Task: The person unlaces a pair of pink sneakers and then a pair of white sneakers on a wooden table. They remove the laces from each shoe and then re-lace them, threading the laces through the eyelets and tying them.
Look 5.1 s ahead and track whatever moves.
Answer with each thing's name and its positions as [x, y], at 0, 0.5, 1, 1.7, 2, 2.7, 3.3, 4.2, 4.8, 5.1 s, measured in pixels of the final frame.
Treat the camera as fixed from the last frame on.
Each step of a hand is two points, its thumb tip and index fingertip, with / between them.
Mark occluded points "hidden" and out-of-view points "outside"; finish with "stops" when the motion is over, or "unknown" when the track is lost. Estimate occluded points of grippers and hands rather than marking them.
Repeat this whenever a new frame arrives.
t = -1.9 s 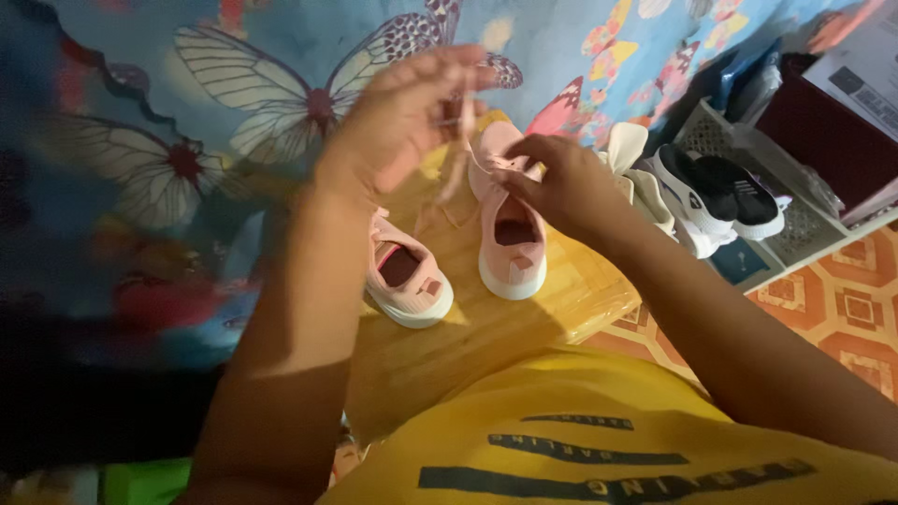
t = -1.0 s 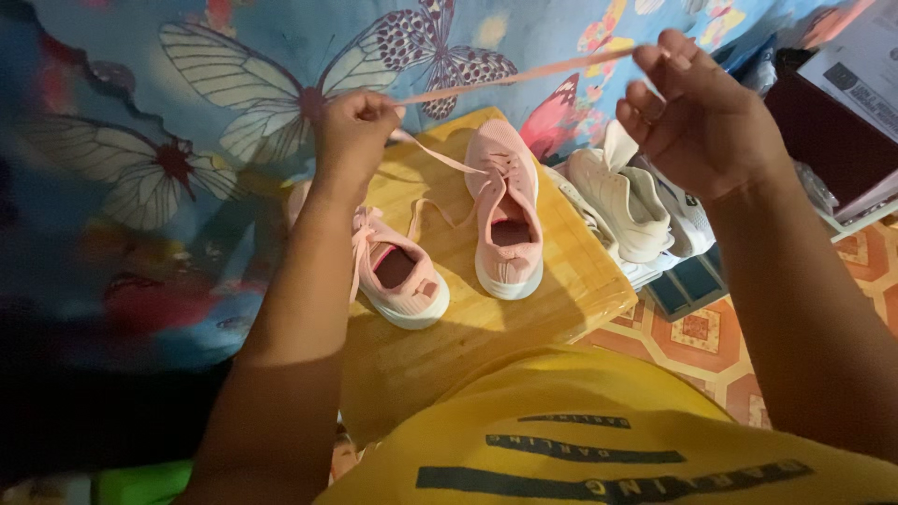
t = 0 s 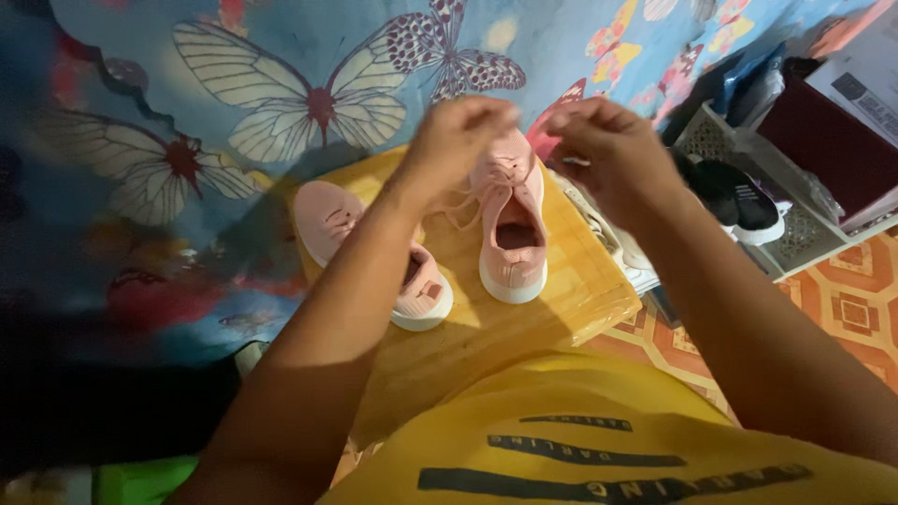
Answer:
pink shoelace: [484, 175] [480, 184] [512, 174] [519, 176] [519, 176] [531, 178] [524, 179] [538, 183] [529, 181] [529, 178]
left hand: [508, 122]/[508, 115] [469, 127]/[466, 124] [516, 178]/[508, 178] [519, 185]/[517, 182] [528, 195]/[517, 189] [513, 199]/[485, 157] [514, 207]/[486, 171] [515, 191]/[522, 181] [515, 196]/[511, 185] [518, 187]/[513, 183]
right hand: [561, 121]/[563, 123] [527, 196]/[525, 169] [532, 181]/[528, 189] [546, 178]/[532, 190] [562, 196]/[557, 195] [641, 193]/[621, 193] [564, 187]/[565, 184] [543, 192]/[542, 181] [537, 188]/[536, 181] [541, 186]/[539, 188]

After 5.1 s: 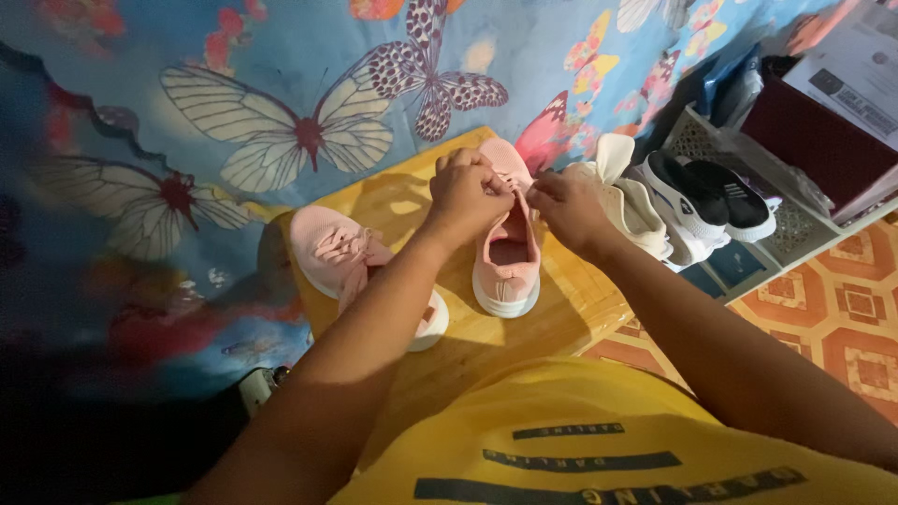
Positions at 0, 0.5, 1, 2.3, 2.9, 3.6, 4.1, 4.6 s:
pink shoelace: [516, 187] [512, 188] [515, 187] [505, 195] [500, 196] [516, 200] [513, 198] [507, 197]
left hand: [506, 197]/[501, 193] [513, 204]/[504, 193] [507, 203]/[503, 196] [475, 166]/[467, 167] [484, 203]/[473, 202] [493, 199]/[491, 190] [504, 204]/[496, 201] [490, 212]/[474, 217]
right hand: [528, 194]/[528, 196] [529, 201]/[525, 193] [526, 199]/[523, 189] [540, 215]/[536, 220] [525, 210]/[529, 213] [549, 203]/[544, 199] [531, 216]/[530, 212] [541, 200]/[537, 213]

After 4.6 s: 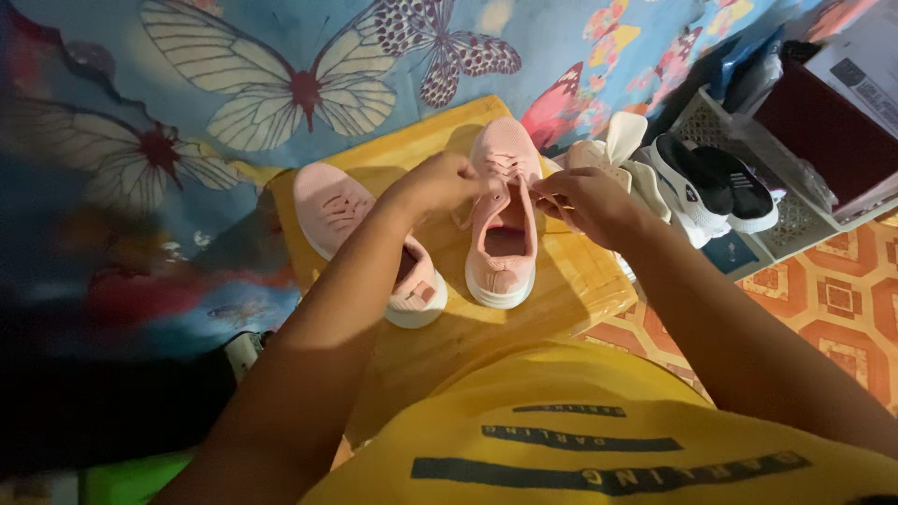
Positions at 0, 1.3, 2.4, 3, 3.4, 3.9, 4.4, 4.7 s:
pink shoelace: [509, 173] [548, 135] [522, 162] [497, 173] [489, 175] [483, 173] [442, 184] [505, 171]
left hand: [490, 187]/[473, 192] [513, 138]/[516, 134] [486, 207]/[478, 176] [483, 187]/[486, 191] [483, 185]/[486, 189] [478, 194]/[480, 190] [351, 166]/[346, 165] [457, 182]/[459, 156]
right hand: [544, 178]/[539, 191] [603, 137]/[589, 124] [631, 107]/[604, 107] [513, 186]/[508, 167] [492, 192]/[498, 176] [497, 191]/[492, 169] [501, 204]/[490, 173] [543, 162]/[539, 147]

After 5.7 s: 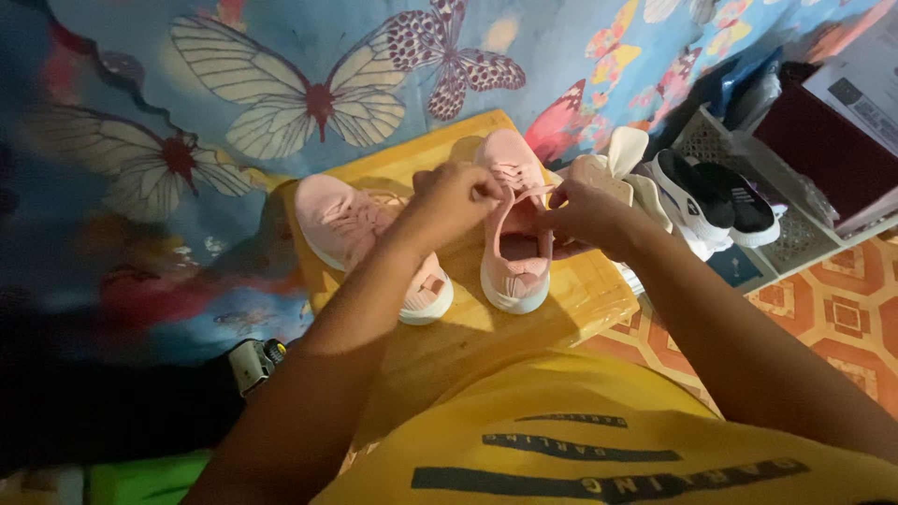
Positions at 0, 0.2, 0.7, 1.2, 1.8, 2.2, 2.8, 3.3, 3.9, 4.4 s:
pink sneaker: [515, 222] [514, 221] [511, 221] [512, 224] [512, 221] [511, 222] [504, 210] [489, 202] stops
pink shoelace: [514, 184] [512, 183] [502, 182] [498, 184] [507, 177] [492, 187] [490, 162] [520, 127] [521, 114] [498, 150]
left hand: [487, 202]/[491, 190] [490, 199]/[488, 198] [485, 216]/[478, 205] [495, 202]/[489, 198] [487, 214]/[490, 216] [503, 242]/[484, 229] [492, 208]/[480, 192] [473, 204]/[450, 192] [518, 111]/[518, 126] [463, 146]/[455, 129]
right hand: [532, 227]/[545, 211] [530, 221]/[545, 214] [529, 221]/[547, 200] [518, 200]/[518, 188] [522, 198]/[526, 189] [502, 208]/[498, 193] [490, 169]/[496, 162] [588, 46]/[608, 44] [585, 74]/[582, 49] [540, 142]/[527, 133]

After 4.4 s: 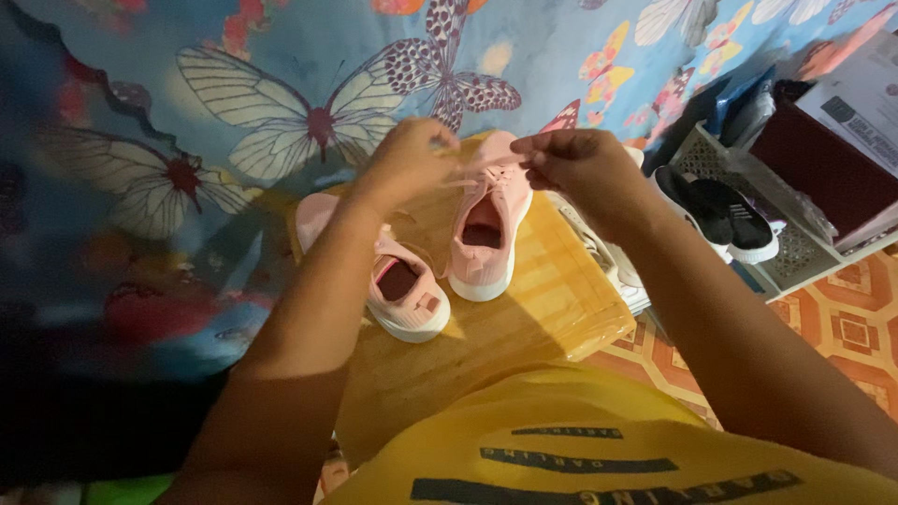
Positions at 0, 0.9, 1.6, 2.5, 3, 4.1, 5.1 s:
pink shoelace: [494, 166] [494, 180] [510, 188] [511, 187] [549, 193] [493, 193] [492, 192]
left hand: [461, 162]/[453, 146] [485, 185]/[483, 178] [503, 193]/[495, 193] [505, 194]/[500, 189] [484, 202]/[488, 183] [467, 189]/[458, 195] [446, 187]/[432, 199]
right hand: [533, 158]/[521, 150] [491, 211]/[517, 186] [512, 192]/[507, 195] [516, 194]/[512, 199] [614, 198]/[606, 194] [531, 215]/[524, 219] [544, 229]/[541, 241]

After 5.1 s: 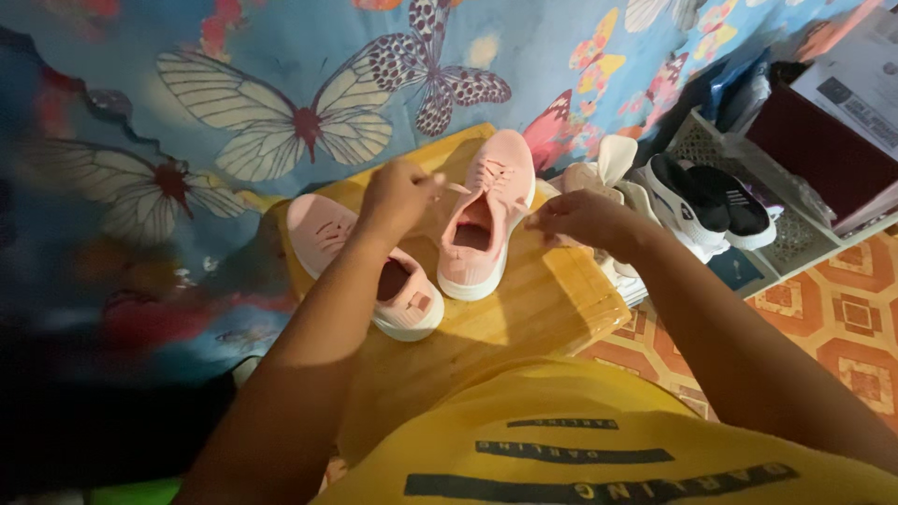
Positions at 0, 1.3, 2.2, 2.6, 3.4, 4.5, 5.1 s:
pink shoelace: [487, 188] [486, 175] [492, 190] [494, 187] [494, 174] [496, 172] [501, 165]
left hand: [440, 184]/[427, 197] [478, 183]/[486, 183] [432, 170]/[419, 169] [469, 195]/[464, 189] [455, 118]/[480, 134] [491, 175]/[485, 155] [497, 183]/[485, 174]
right hand: [541, 223]/[538, 236] [503, 183]/[489, 171] [552, 225]/[558, 221] [518, 208]/[533, 206] [549, 125]/[528, 147] [505, 170]/[506, 165] [519, 166]/[510, 175]

